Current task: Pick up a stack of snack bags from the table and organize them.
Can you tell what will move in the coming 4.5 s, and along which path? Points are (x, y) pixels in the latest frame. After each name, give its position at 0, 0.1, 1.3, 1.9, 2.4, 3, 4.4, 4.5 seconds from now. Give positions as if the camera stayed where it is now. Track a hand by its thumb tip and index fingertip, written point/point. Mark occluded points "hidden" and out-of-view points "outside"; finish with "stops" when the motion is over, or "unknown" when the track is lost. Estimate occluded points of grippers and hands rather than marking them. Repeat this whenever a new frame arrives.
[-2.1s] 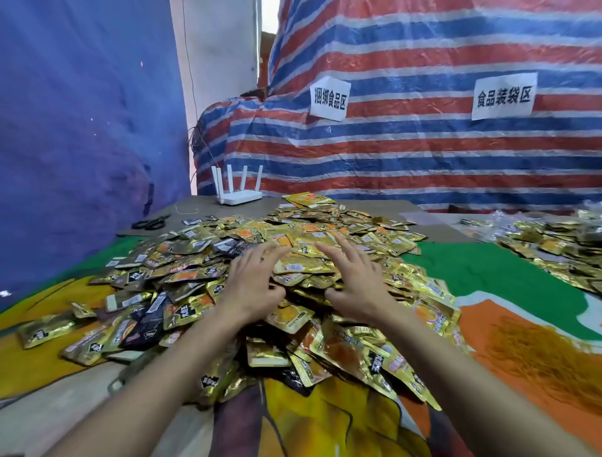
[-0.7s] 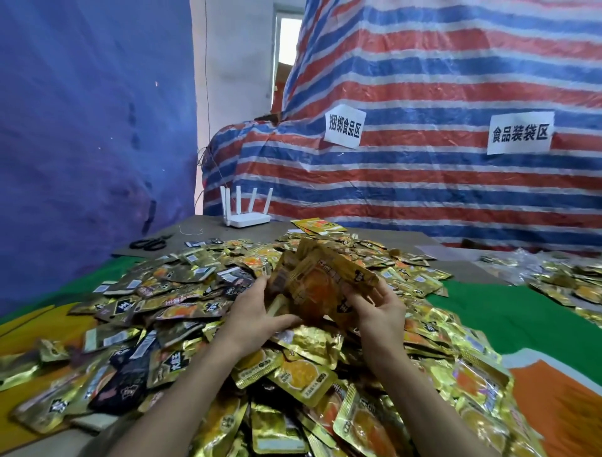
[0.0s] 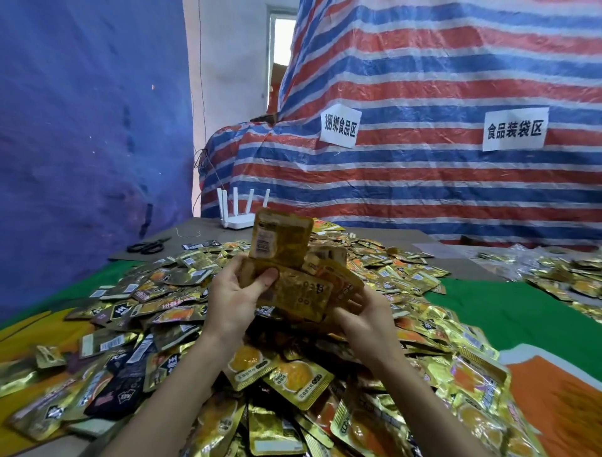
stack of gold snack bags: (301, 278) (296, 274) (316, 290) (280, 280) (310, 285) (323, 296) (339, 327) (337, 327)
left hand: (272, 269)/(269, 258) (267, 267)/(262, 252) (325, 313)/(312, 295) (272, 268)/(259, 286) (315, 311)/(309, 291) (342, 333)/(334, 290) (366, 343)/(363, 294) (364, 342)/(363, 294)
right hand: (324, 306)/(323, 289) (327, 299)/(328, 285) (319, 293)/(332, 273) (313, 285)/(348, 263) (320, 282)/(312, 288) (347, 272)/(320, 273) (571, 447)/(559, 443) (561, 451)/(556, 453)

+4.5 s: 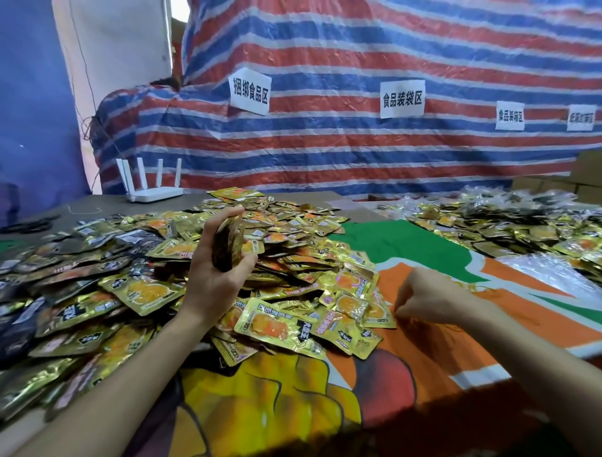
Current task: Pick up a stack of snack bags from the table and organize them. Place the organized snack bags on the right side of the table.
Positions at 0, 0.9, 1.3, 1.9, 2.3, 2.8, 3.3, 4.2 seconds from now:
stack of gold snack bags: (229, 243) (232, 272) (217, 270) (175, 242) (203, 246) (218, 245) (306, 231) hidden
yellow rubber band: (399, 317) (259, 236) (261, 238) (219, 246) (212, 248) hidden hidden hidden
left hand: (256, 255)/(245, 211) (249, 254)/(267, 246) (235, 250)/(246, 242) (181, 216)/(164, 215) (205, 223)/(227, 227) (218, 216)/(229, 231) (302, 240)/(280, 245) (255, 266)/(259, 237)
right hand: (400, 310)/(398, 313) (259, 226)/(259, 231) (298, 224)/(302, 225) (207, 275)/(218, 232) (201, 280)/(211, 233) (211, 290)/(226, 232) (303, 253)/(315, 224) (306, 241)/(298, 220)

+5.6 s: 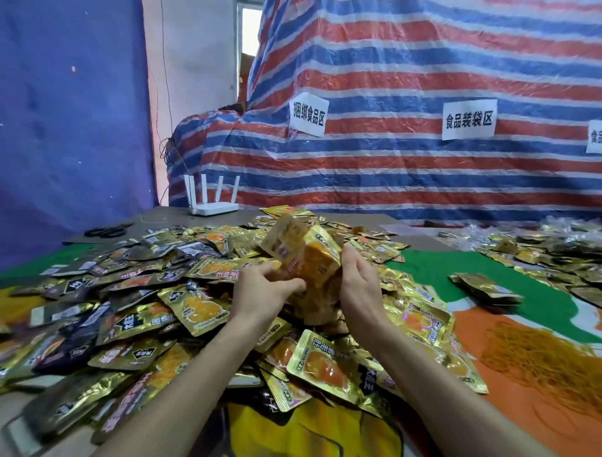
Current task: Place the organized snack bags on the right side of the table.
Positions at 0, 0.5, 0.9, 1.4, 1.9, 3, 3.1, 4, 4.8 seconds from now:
stack of gold snack bags: (306, 264) (291, 265) (282, 252) (303, 263) (320, 276) (283, 287) (284, 288) (261, 292) (243, 266)
yellow rubber band: hidden hidden hidden hidden hidden (539, 400) (499, 340) (320, 277) (278, 274)
left hand: (306, 279)/(298, 275) (284, 248)/(283, 251) (247, 231)/(248, 230) (305, 260)/(294, 245) (340, 304)/(333, 277) (305, 283)/(307, 271) (305, 283)/(307, 274) (279, 274)/(290, 257) (256, 242)/(274, 248)
right hand: (345, 244)/(324, 266) (308, 299)/(314, 264) (329, 277)/(338, 253) (336, 272)/(316, 248) (340, 246)/(307, 260) (536, 397)/(553, 402) (490, 341)/(503, 347) (326, 273)/(323, 277) (268, 302)/(274, 262)

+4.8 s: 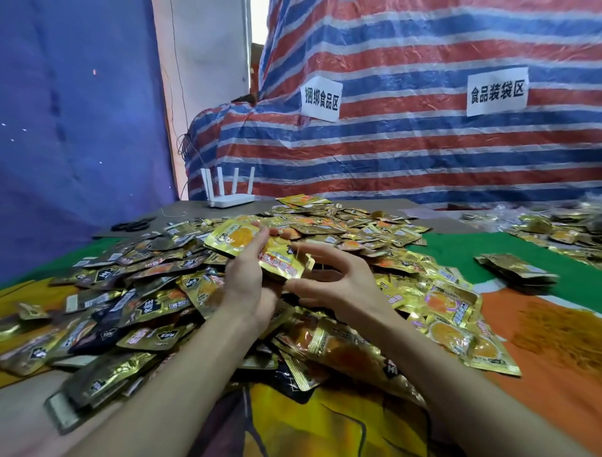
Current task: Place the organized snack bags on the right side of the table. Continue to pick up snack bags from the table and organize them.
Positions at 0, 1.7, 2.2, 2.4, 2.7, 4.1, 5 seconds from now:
stack of gold snack bags: (259, 250) (334, 232) (599, 265) (572, 279) (557, 276) (571, 281) (571, 281)
stack of gold snack bags: hidden hidden hidden hidden hidden (280, 296) (221, 225)
left hand: (270, 226)/(289, 231) (322, 244)/(322, 237) (358, 283)/(365, 277) (360, 291)/(368, 288) (365, 288)/(375, 287) (244, 320)/(265, 277) (225, 242)/(233, 238)
right hand: (285, 285)/(290, 245) (337, 244)/(339, 225) outside outside (552, 277)/(574, 285) (323, 321)/(289, 287) (329, 243)/(323, 241)

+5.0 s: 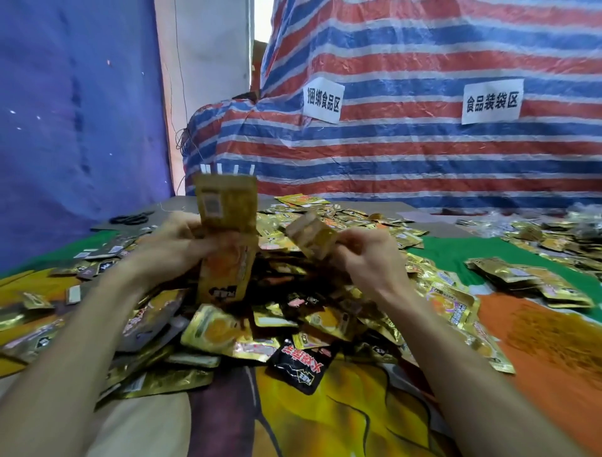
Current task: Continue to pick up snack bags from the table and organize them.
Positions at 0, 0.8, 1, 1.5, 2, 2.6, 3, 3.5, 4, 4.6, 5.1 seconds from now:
stack of gold snack bags: (230, 221) (319, 230) (324, 252) (326, 237) (311, 221) (274, 231) (306, 234) (302, 246) (308, 254) (308, 256) (298, 262)
gold snack bag with orange picture: (226, 273) (300, 275) (308, 298) (321, 308) (322, 380) stops
yellow rubber band: hidden hidden hidden hidden hidden hidden hidden hidden (538, 358) (362, 243) (340, 263)
left hand: (235, 238)/(243, 234) (295, 221)/(285, 205) (316, 254)/(299, 232) (316, 251)/(316, 243) (324, 241)/(326, 224) (300, 219)/(287, 209) (327, 247)/(325, 219) (315, 258)/(320, 228) (321, 265)/(324, 233) (322, 271)/(345, 247) (308, 270)/(322, 252)
right hand: (334, 243)/(328, 240) (360, 228)/(360, 228) (347, 230)/(346, 233) (341, 230)/(342, 232) (325, 225)/(316, 205) (312, 233)/(280, 236) (314, 233)/(290, 232) (412, 280)/(408, 281) (547, 351)/(547, 354) (359, 243)/(362, 249) (368, 253)/(368, 258)

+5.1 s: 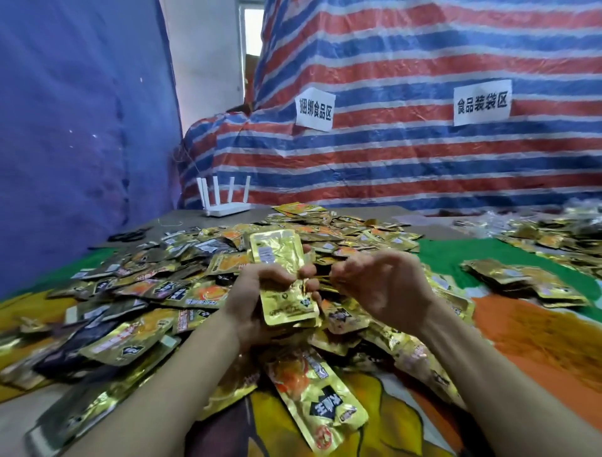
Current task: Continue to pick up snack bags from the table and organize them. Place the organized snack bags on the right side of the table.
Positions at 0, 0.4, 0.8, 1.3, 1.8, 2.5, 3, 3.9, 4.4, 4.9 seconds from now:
stack of gold snack bags: (284, 278) (286, 279) (253, 257) (281, 259) (288, 268) (392, 259) (525, 269) stops
bunch of gold snack bags: hidden hidden hidden hidden hidden hidden hidden (288, 261) (290, 265) (299, 240)
yellow rubber band: (329, 275) (332, 260) (291, 271) (307, 266) (308, 269) hidden hidden hidden hidden hidden
left hand: (299, 283)/(312, 265) (300, 285)/(322, 270) (279, 246)/(280, 247) (299, 246)/(315, 251) (293, 250)/(314, 248) (371, 260)/(352, 254) (408, 323)/(403, 306) (275, 287)/(268, 251) (250, 275)/(276, 253) (257, 229)/(248, 218)
right hand: (356, 263)/(357, 268) (331, 267)/(322, 244) (283, 295)/(290, 253) (283, 296)/(301, 251) (309, 268)/(317, 260) (385, 246)/(399, 246) (527, 257)/(555, 271) (315, 298)/(304, 257) (331, 276)/(310, 256) (336, 233)/(333, 229)

